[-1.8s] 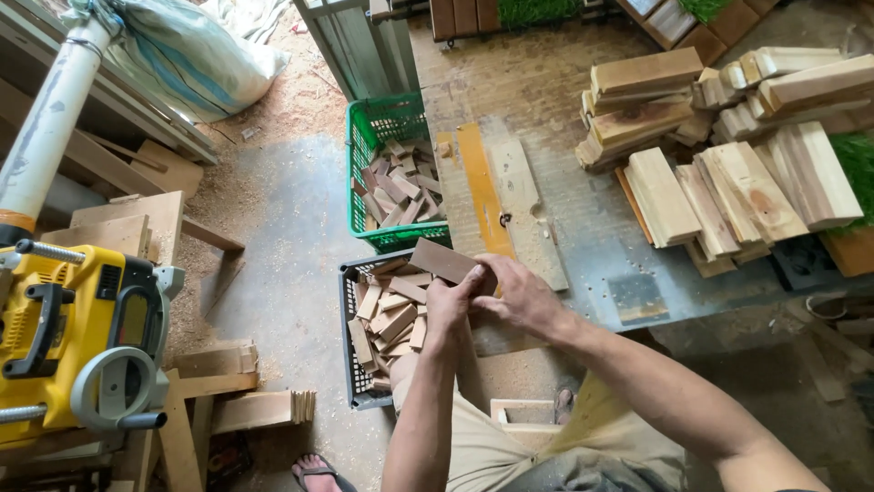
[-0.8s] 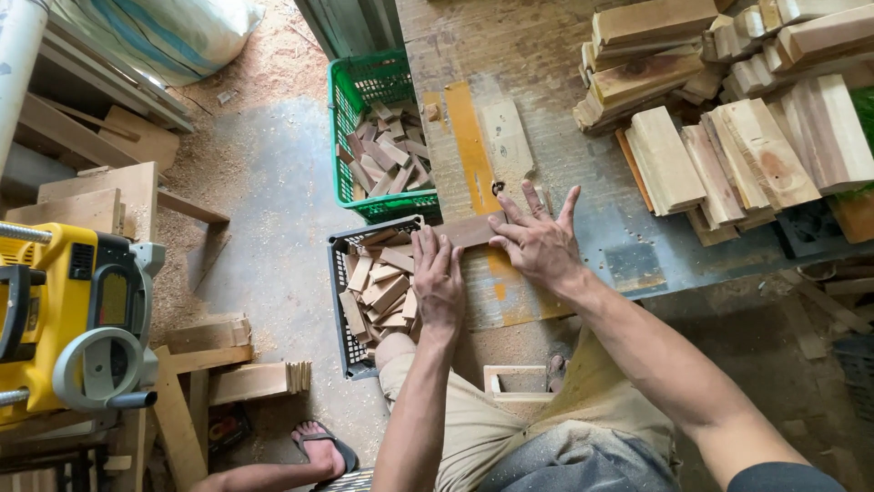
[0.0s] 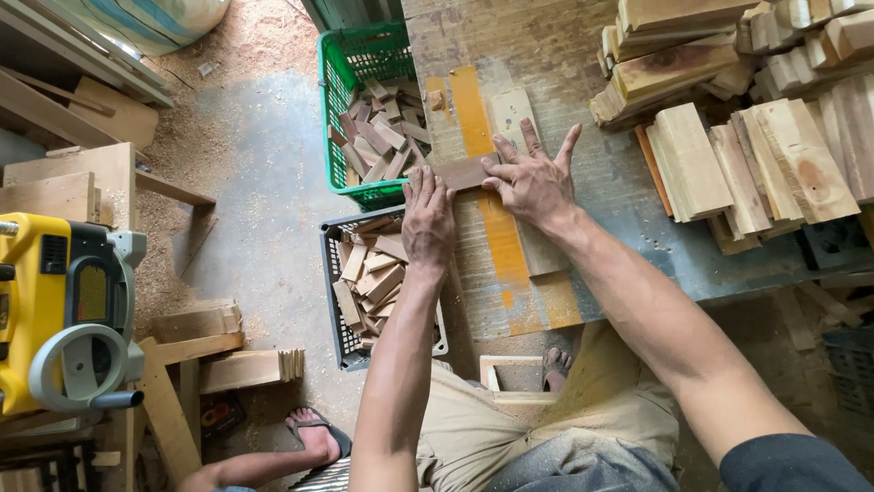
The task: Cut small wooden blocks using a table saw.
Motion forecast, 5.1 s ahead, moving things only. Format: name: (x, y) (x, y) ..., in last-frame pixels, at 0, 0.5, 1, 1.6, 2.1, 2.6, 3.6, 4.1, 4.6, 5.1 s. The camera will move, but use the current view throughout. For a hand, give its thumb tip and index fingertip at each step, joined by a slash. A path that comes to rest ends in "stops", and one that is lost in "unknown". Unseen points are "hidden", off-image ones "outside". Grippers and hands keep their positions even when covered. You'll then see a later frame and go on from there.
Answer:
dark brown wooden block: (462, 175) (463, 152) (431, 176) hidden hidden hidden hidden hidden hidden hidden
pale tan wooden block: (694, 159) (694, 159) (694, 159) (694, 159) (715, 227) (576, 277) (481, 269) (474, 212) (472, 178) (471, 162)
left hand: (454, 191)/(442, 178) (452, 168)/(439, 154) (421, 185)/(430, 209) (530, 162)/(517, 149) (694, 202)/(675, 161) (528, 257)/(508, 229) (469, 280)/(451, 265) (460, 230)/(442, 214) (458, 197)/(438, 180) (452, 178)/(442, 155)
right hand: (484, 181)/(481, 164) (484, 163)/(480, 151) (510, 184)/(502, 162) (637, 238)/(640, 210) (693, 264)/(711, 245) (612, 272)/(615, 257) (507, 273)/(511, 255) (501, 218)/(500, 205) (497, 185)/(497, 171) (498, 169)/(488, 156)

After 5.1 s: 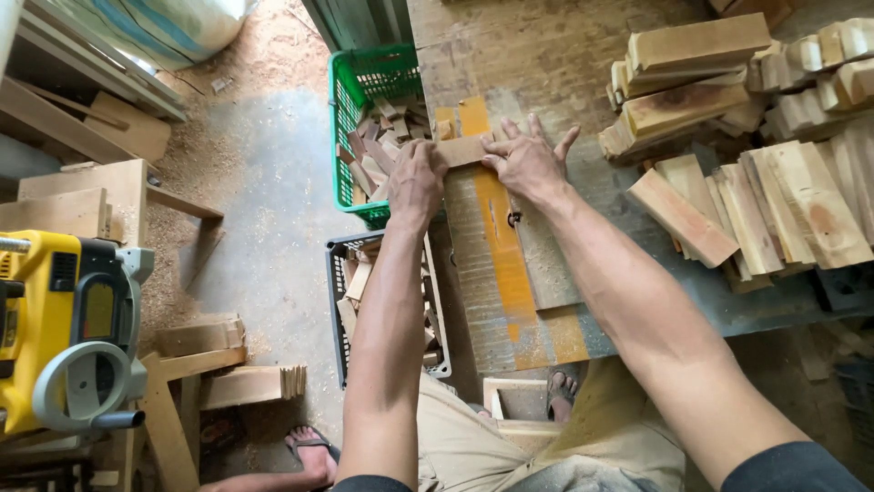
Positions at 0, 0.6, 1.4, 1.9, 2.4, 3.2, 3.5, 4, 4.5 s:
pale tan wooden block: (460, 150) (445, 230) (463, 236) (463, 188) (460, 168) (461, 141) (454, 160) (381, 117) (360, 132)
pinkish wooden block: (683, 217) (683, 217) (683, 217) (683, 217) (683, 217) (683, 217) (683, 217) (683, 217) (651, 209)
left hand: (443, 168)/(434, 146) (474, 255)/(462, 252) (464, 254)/(421, 237) (456, 205)/(439, 191) (452, 182)/(435, 166) (454, 166)/(436, 139) (460, 184)/(447, 176) (398, 121)/(379, 114) (620, 197)/(615, 170)
right hand: (487, 159)/(478, 147) (488, 269)/(486, 243) (497, 244)/(499, 232) (484, 196)/(486, 184) (484, 171)/(482, 162) (486, 148)/(482, 141) (551, 190)/(548, 170) (623, 233)/(621, 217) (654, 246)/(672, 215)

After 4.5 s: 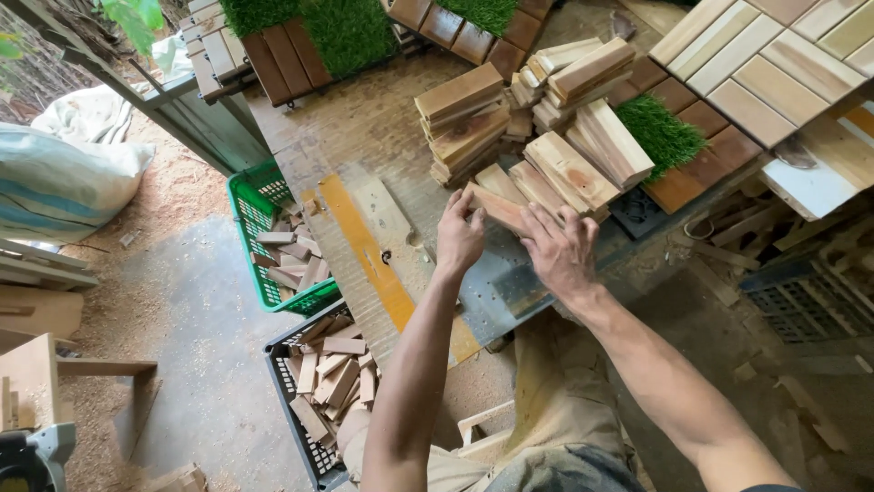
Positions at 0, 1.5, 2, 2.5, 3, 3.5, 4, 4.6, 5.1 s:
pinkish wooden block: (503, 210) (335, 342) (313, 273) (301, 241) (302, 225) (319, 235) (337, 319) (345, 327) (325, 279)
left hand: (481, 211)/(471, 191) (375, 343)/(357, 329) (354, 290)/(337, 278) (344, 268)/(328, 254) (337, 249)/(321, 237) (347, 252)/(344, 235) (352, 308)/(336, 315) (377, 334)/(341, 322) (358, 294)/(325, 284)
right hand: (527, 239)/(525, 210) (390, 326)/(396, 306) (370, 272)/(378, 259) (366, 248)/(366, 238) (363, 229)/(361, 220) (361, 225)/(356, 214) (395, 315)/(388, 292) (396, 316)/(396, 301) (379, 275)/(380, 262)

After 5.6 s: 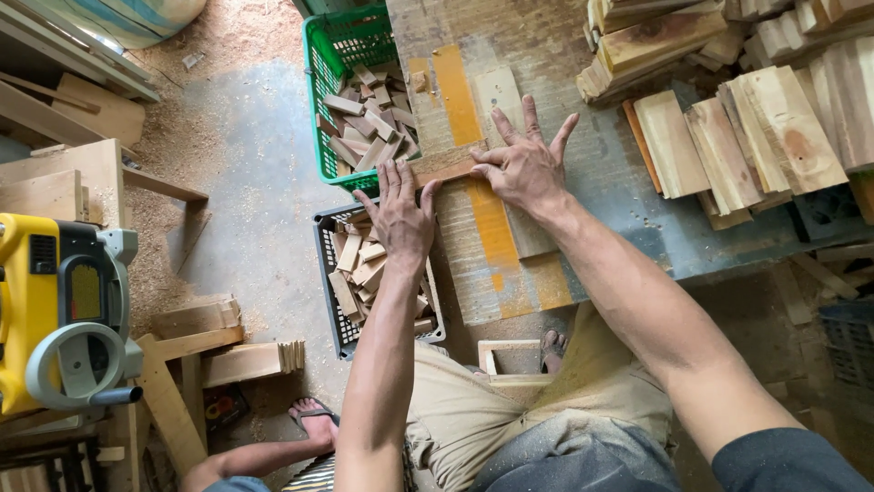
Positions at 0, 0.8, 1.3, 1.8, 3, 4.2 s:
pinkish wooden block: (445, 165) (443, 141) (434, 188) hidden hidden (369, 172)
light brown wooden block: outside outside outside outside outside (494, 310)
left hand: (439, 182)/(405, 160) (431, 167)/(407, 147) (389, 196)/(399, 218) (412, 173)/(378, 166) (833, 154)/(823, 87) (462, 283)/(417, 269)
right hand: (473, 168)/(472, 154) (480, 154)/(470, 131) (483, 165)/(468, 156) (507, 176)/(497, 141) outside (512, 288)/(509, 262)

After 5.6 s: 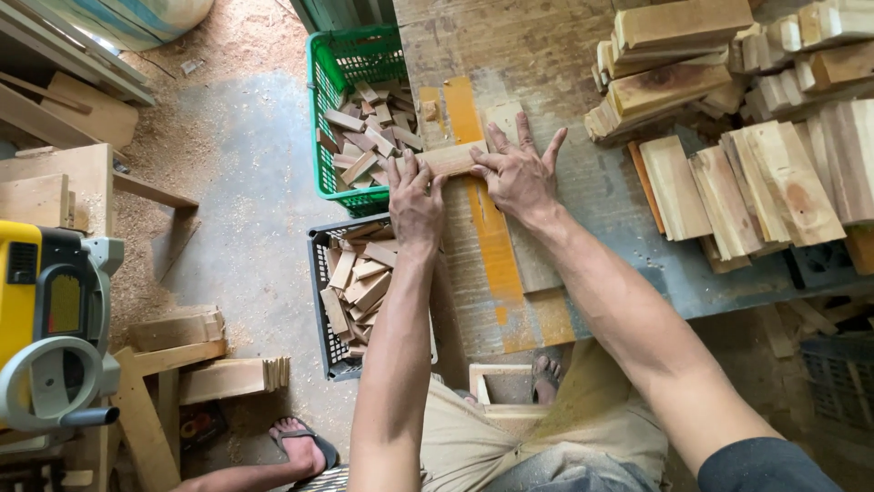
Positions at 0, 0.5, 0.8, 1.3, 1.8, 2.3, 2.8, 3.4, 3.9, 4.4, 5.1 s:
light brown wooden block: (448, 161) (451, 142) (445, 155) (447, 272) (464, 285) (451, 212) (443, 168) (444, 133) (458, 186) (375, 153) hidden
left hand: (446, 178)/(427, 161) (436, 157)/(428, 152) (434, 184)/(431, 168) (463, 264)/(423, 255) (464, 293)/(444, 275) (449, 226)/(431, 210) (447, 186)/(426, 172) (444, 151)/(424, 136) (422, 171)/(427, 178) (352, 156)/(360, 166) (674, 176)/(668, 143)
right hand: (473, 168)/(469, 151) (469, 149)/(462, 134) (489, 169)/(480, 149) (472, 283)/(466, 249) (483, 287)/(486, 261) (469, 219)/(472, 200) (468, 176)/(467, 162) (470, 141)/(465, 128) (493, 172)/(482, 150) (494, 202)/(486, 184) (743, 272)/(788, 258)

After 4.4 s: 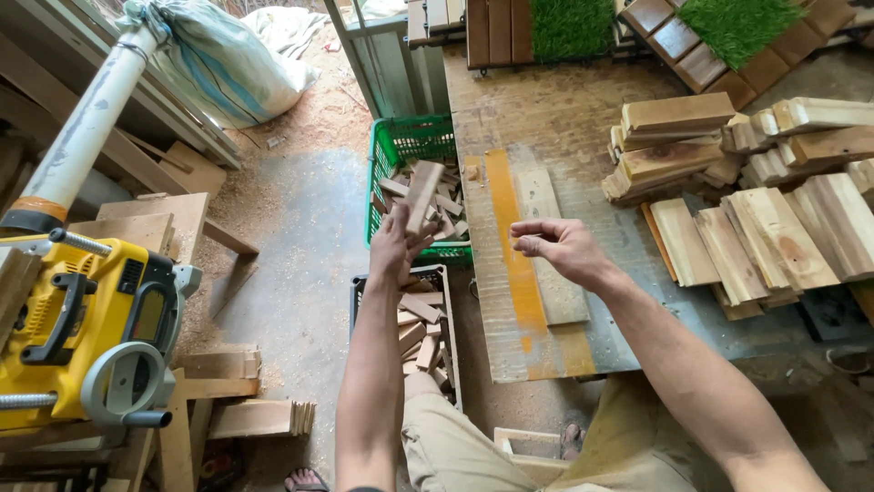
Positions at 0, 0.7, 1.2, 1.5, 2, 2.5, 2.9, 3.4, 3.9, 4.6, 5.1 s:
wooden block with reddish knot: (787, 238) (787, 238) (777, 273) (644, 294) (487, 334) (483, 315) (482, 291) (480, 250) (484, 226) (473, 255) (475, 317)
left hand: (402, 202)/(407, 214) (681, 230)/(674, 203) (721, 251)/(723, 220) (591, 288)/(576, 259) (454, 336)/(436, 314) (472, 334)/(454, 313) (473, 310)/(462, 294) (471, 269)/(461, 254) (472, 241)/(462, 225) (489, 280)/(473, 263) (484, 325)/(421, 301)
right hand: (518, 242)/(512, 229) (753, 319)/(794, 306) (757, 324)/(803, 308) (662, 336)/(695, 307) (515, 328)/(520, 309) (502, 325)/(511, 316) (501, 303)/(505, 293) (501, 258)/(500, 249) (499, 238)/(494, 225) (527, 285)/(522, 268) (505, 333)/(504, 319)

